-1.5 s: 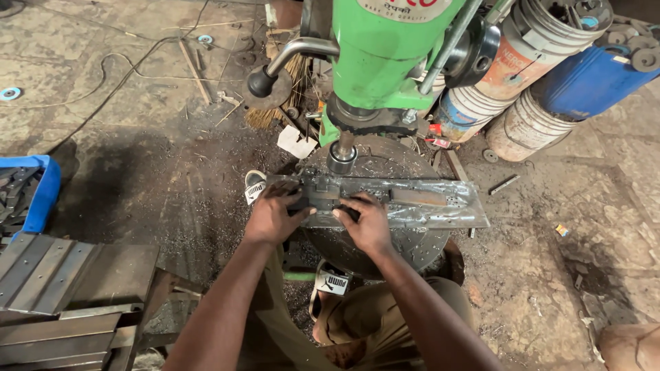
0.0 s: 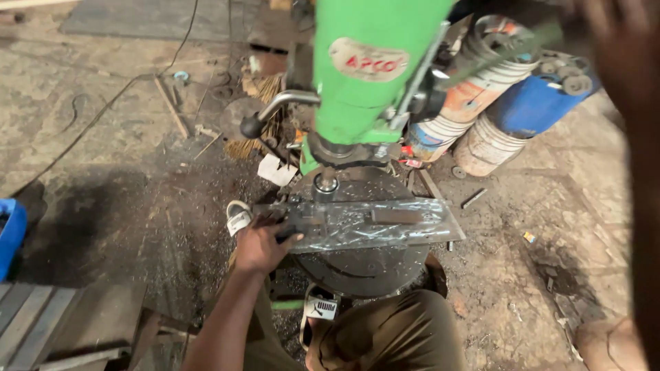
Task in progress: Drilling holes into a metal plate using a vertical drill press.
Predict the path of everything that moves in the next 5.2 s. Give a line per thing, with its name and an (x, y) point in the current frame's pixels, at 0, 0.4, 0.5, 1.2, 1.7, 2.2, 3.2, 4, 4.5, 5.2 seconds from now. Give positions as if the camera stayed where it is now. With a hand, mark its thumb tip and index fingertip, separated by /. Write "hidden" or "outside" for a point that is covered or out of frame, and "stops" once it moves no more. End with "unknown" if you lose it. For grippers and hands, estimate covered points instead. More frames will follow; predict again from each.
steel drill press feed lever with black grip: (500, 57) (437, 153) (430, 164) (421, 142) (420, 142) (418, 146) (416, 139) (420, 142) hidden hidden
right hand: (585, 57)/(576, 62) (423, 223)/(427, 185) (405, 208)/(427, 165) (387, 155)/(389, 153) (389, 158)/(388, 156) (388, 164)/(386, 172) (390, 146)/(389, 145) (392, 157)/(389, 150) (396, 133)/(395, 133) (412, 124)/(414, 115)

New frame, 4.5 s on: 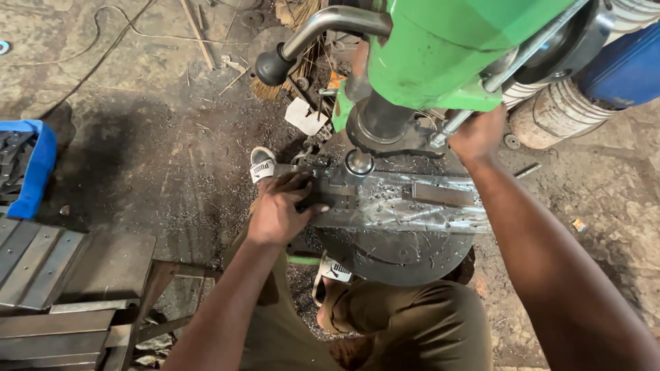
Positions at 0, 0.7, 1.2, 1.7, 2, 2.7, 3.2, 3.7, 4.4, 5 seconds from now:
long grey metal plate with raised strips: (386, 201) (386, 204) (384, 203) (382, 207) (385, 199) (401, 198) stops
steel drill press feed lever with black grip: hidden hidden hidden hidden (522, 149) outside stops
left hand: (319, 209)/(309, 185) (320, 214)/(307, 187) (316, 212)/(304, 188) (317, 216)/(305, 191) (322, 212)/(314, 195) (308, 208)/(291, 180) (306, 208)/(296, 184) stops
right hand: (466, 90)/(466, 90) (488, 79)/(492, 67) (460, 80)/(482, 64) (451, 112)/(469, 92) (483, 202)/(508, 180) (555, 157)/(550, 150) (371, 205)/(372, 196) (364, 204)/(363, 193) (365, 206)/(365, 190) (371, 201)/(367, 189)

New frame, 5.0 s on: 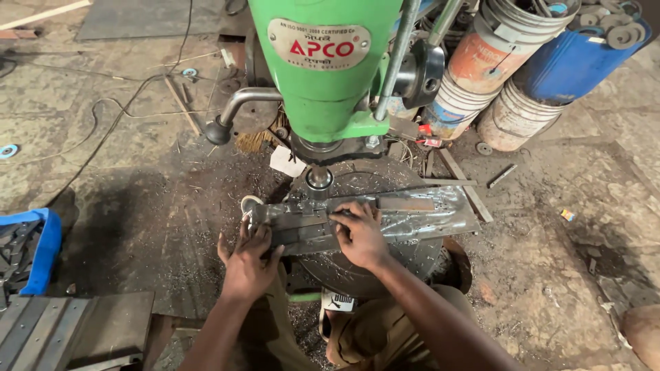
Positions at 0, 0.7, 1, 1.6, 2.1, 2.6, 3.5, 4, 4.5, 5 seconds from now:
left hand: (278, 249)/(269, 231) (288, 251)/(273, 230) (292, 261)/(277, 243) (298, 242)/(282, 221) (295, 241)/(284, 220) (300, 242)/(287, 227) stops
right hand: (338, 229)/(333, 219) (339, 230)/(332, 211) (340, 228)/(333, 212) (354, 223)/(347, 212) (354, 226)/(348, 217) (353, 228)/(350, 220) (353, 225)/(347, 218) stops

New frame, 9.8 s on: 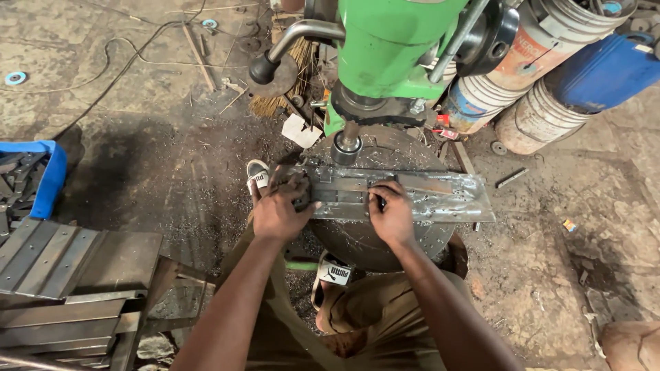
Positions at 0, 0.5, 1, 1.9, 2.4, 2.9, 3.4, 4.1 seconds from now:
long grey metal plate with raised strips: (384, 195) (383, 194) (382, 194) (377, 195) (375, 194) (372, 192) (364, 190) (362, 190)
steel drill press feed lever with black grip: hidden hidden outside outside outside (563, 12) (442, 104) (437, 97)
left hand: (319, 209)/(306, 184) (320, 206)/(309, 193) (316, 205)/(308, 185) (318, 203)/(314, 196) (321, 201)/(315, 193) stops
right hand: (372, 194)/(371, 190) (372, 194)/(371, 190) (373, 193)/(372, 189) (401, 186)/(400, 180) outside (597, 207)/(588, 216) (408, 162)/(401, 144) (413, 148)/(414, 139)

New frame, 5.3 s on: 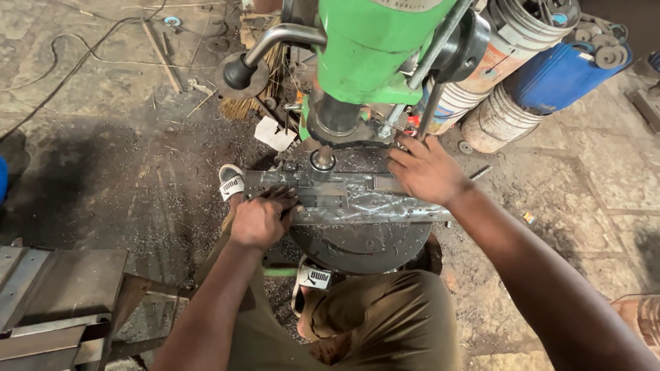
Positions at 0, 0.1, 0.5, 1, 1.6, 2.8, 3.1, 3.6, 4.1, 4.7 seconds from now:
steel drill press feed lever with black grip: (429, 111) (429, 112) (429, 114) (428, 107) (425, 101) (429, 97) (431, 92) hidden hidden hidden
right hand: (401, 177)/(393, 162) (392, 176)/(396, 164) (380, 185)/(396, 166) (397, 165)/(404, 153) (403, 152)/(403, 145) (404, 142)/(395, 123) (401, 134)/(394, 117) (409, 135)/(396, 109) (429, 81)/(409, 71) (393, 110)/(389, 109)

